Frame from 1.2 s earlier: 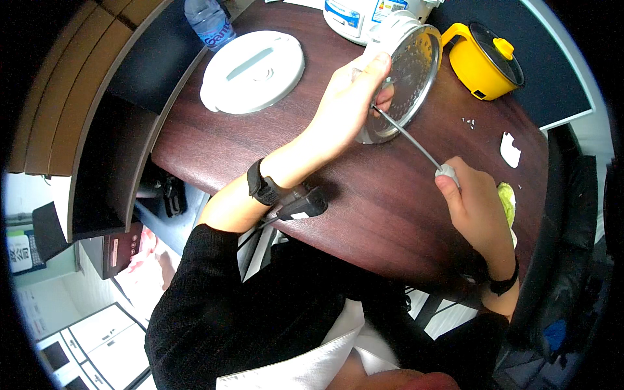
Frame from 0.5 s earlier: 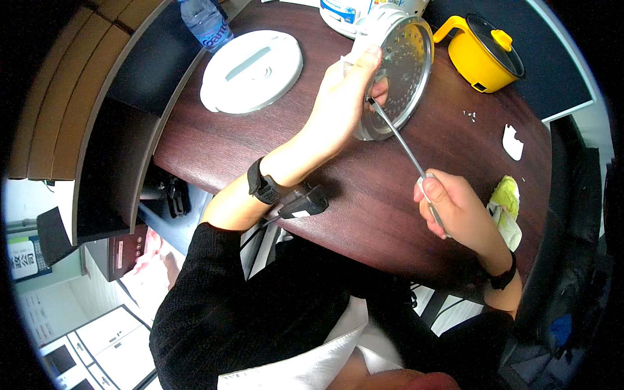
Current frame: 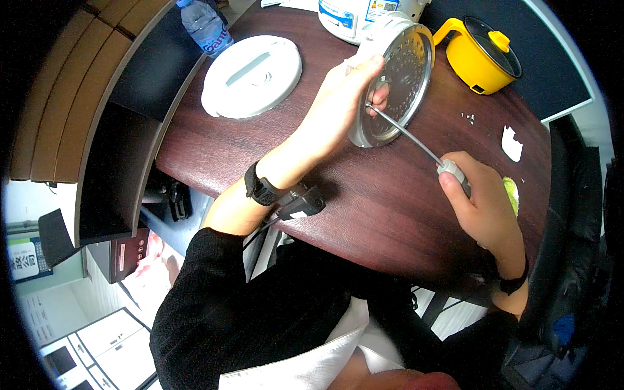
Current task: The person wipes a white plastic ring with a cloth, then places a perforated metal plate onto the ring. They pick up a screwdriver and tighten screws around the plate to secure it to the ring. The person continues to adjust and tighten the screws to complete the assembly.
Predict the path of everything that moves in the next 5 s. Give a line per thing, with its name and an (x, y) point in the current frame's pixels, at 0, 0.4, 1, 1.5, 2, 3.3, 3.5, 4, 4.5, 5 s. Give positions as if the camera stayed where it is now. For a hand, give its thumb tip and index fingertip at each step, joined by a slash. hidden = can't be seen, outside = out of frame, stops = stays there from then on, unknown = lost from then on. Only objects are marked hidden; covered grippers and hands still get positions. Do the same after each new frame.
perforated metal plate on white plastic ring: (393, 80) (392, 86) (389, 89) (393, 91) (395, 93) (390, 83) (390, 83) stops
screwdriver with gray and white handle: (427, 150) (429, 152) (426, 158) (429, 164) (429, 163) (415, 175) (414, 176) (417, 175) (419, 170) (418, 177)
left hand: (377, 50)/(386, 84) (370, 52)/(386, 79) (368, 54)/(386, 79) (381, 60)/(387, 89) (379, 61)/(389, 85) (366, 58)/(380, 78) (367, 59)/(380, 78) (373, 59)/(380, 83) stops
right hand: (441, 173)/(446, 172) (444, 180)/(450, 185) (438, 190)/(448, 185) (439, 195)/(452, 192) (438, 194)/(452, 190) (425, 189)/(414, 213) (424, 190)/(413, 214) (427, 189)/(417, 211) (430, 187)/(428, 210) (430, 185)/(422, 215)

